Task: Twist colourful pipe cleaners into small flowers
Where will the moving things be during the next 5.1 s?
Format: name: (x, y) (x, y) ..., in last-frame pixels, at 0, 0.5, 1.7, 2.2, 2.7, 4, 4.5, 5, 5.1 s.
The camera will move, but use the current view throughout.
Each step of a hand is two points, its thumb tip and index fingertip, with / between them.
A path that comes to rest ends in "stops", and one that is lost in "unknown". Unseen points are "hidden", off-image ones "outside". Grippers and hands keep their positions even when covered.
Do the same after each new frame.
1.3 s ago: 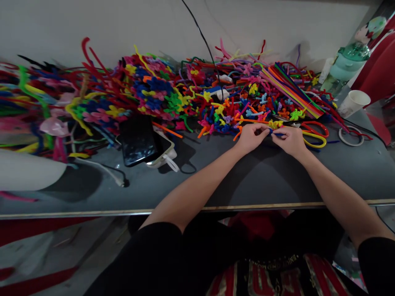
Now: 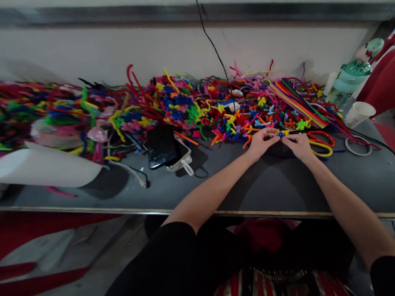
blue pipe cleaner flower: (281, 135) (281, 135) (282, 145) (282, 141) (279, 139) (282, 142) (278, 138) stops
left hand: (280, 137)/(277, 131) (279, 132)/(279, 133) (283, 142)/(282, 141) (279, 139)/(280, 139) (277, 140)/(278, 138) (278, 144)/(282, 144) (278, 140)/(274, 139) stops
right hand: (282, 138)/(280, 140) (282, 138)/(281, 138) (281, 144)/(281, 146) (280, 143)/(281, 146) (279, 140)/(279, 141) (290, 135)/(281, 132) (279, 140)/(276, 145) stops

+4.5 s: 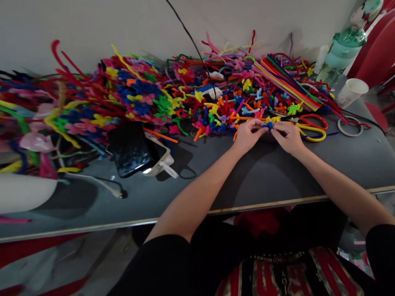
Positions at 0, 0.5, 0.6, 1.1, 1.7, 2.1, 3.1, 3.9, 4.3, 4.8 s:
blue pipe cleaner flower: (270, 126) (269, 124) (268, 125) (268, 131) (271, 124) (270, 122) (271, 122) (271, 119) (276, 127) (276, 138)
left hand: (269, 128)/(265, 127) (267, 127)/(265, 124) (267, 128)/(266, 125) (267, 131)/(267, 129) (270, 127)/(268, 126) (268, 124)/(267, 123) (271, 125)/(270, 123) (272, 125)/(270, 122) (269, 126)/(275, 121) (273, 131)/(277, 132)
right hand: (271, 128)/(268, 134) (270, 128)/(268, 126) (271, 127)/(267, 125) (272, 130)/(266, 129) (270, 126)/(269, 129) (268, 127)/(268, 126) (272, 123)/(269, 125) (272, 126)/(271, 125) (275, 125)/(279, 130) (274, 134)/(278, 138)

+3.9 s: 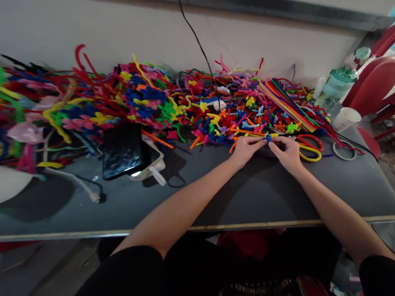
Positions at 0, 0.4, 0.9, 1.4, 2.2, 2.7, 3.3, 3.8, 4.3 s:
blue pipe cleaner flower: (269, 139) (273, 147) (273, 158) (273, 153) (271, 154) (271, 154) (271, 157) (270, 153) (270, 149)
left hand: (270, 145)/(268, 141) (267, 145)/(273, 142) (270, 151)/(274, 151) (268, 148)/(266, 150) (271, 154)/(272, 148) (272, 149)/(272, 148) (270, 153)/(269, 152) (273, 146)/(269, 149) (271, 143)/(268, 147)
right hand: (270, 146)/(269, 144) (273, 145)/(276, 150) (271, 154)/(275, 158) (273, 152)/(271, 152) (270, 151)/(272, 154) (270, 151)/(273, 153) (268, 154)/(272, 155) (270, 149)/(272, 152) (269, 149)/(271, 150)

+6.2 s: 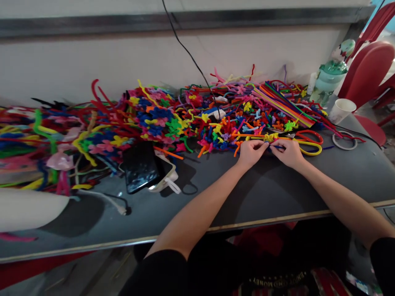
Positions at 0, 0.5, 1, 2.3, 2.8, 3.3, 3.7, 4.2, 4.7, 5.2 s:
left hand: (269, 143)/(268, 146) (268, 144)/(269, 142) (274, 150)/(273, 149) (264, 143)/(267, 139) (265, 149)/(270, 147) (267, 150)/(269, 149) (267, 142)/(267, 144) stops
right hand: (271, 146)/(269, 148) (279, 138)/(274, 137) (275, 139)/(271, 140) (273, 142)/(275, 146) (271, 151)/(276, 153) (273, 154)/(273, 154) (272, 147)/(270, 146) stops

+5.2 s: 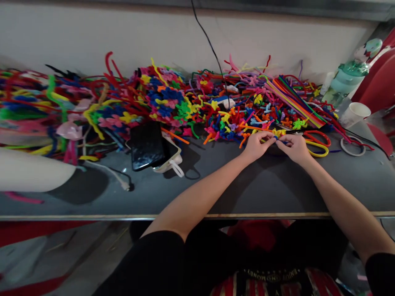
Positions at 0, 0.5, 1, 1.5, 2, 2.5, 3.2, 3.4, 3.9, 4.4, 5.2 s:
blue pipe cleaner flower: (278, 141) (275, 139) (275, 139) (280, 143) (278, 139) (277, 137) (278, 140) (279, 143) (278, 145) (280, 151) (278, 142)
left hand: (277, 140)/(275, 140) (273, 136)/(273, 136) (275, 136)/(273, 139) (277, 142)/(277, 142) (276, 139)/(274, 138) (277, 138)/(273, 135) (272, 139)/(277, 136) (274, 140)/(277, 138) (273, 143)/(277, 141) (272, 147)/(277, 149) (275, 141)/(272, 145)
right hand: (276, 143)/(276, 145) (277, 141)/(275, 145) (278, 141)/(275, 141) (286, 133)/(282, 130) (280, 140)/(275, 137) (276, 142)/(273, 137) (278, 142)/(282, 147) (278, 141)/(281, 146) (276, 146)/(277, 149) (276, 153)/(276, 155) (276, 143)/(278, 148)

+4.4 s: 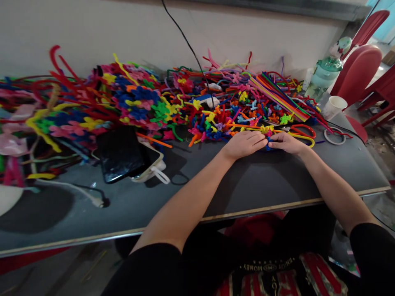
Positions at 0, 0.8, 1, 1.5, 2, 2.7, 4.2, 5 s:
blue pipe cleaner flower: (269, 145) (266, 136) (265, 131) (263, 138) (264, 135) (265, 139) (266, 131) (262, 133)
left hand: (262, 142)/(266, 144) (263, 136)/(261, 140) (263, 136)/(261, 138) (260, 133)/(261, 137) (262, 136)/(263, 135) (262, 137)/(261, 140) (266, 132)/(263, 137) (260, 128)/(259, 129)
right hand: (266, 147)/(266, 149) (264, 137)/(268, 142) (263, 137)/(269, 143) (264, 137)/(268, 144) (265, 137)/(267, 143) (263, 140)/(270, 147) (268, 135)/(265, 121) (266, 133)/(261, 129)

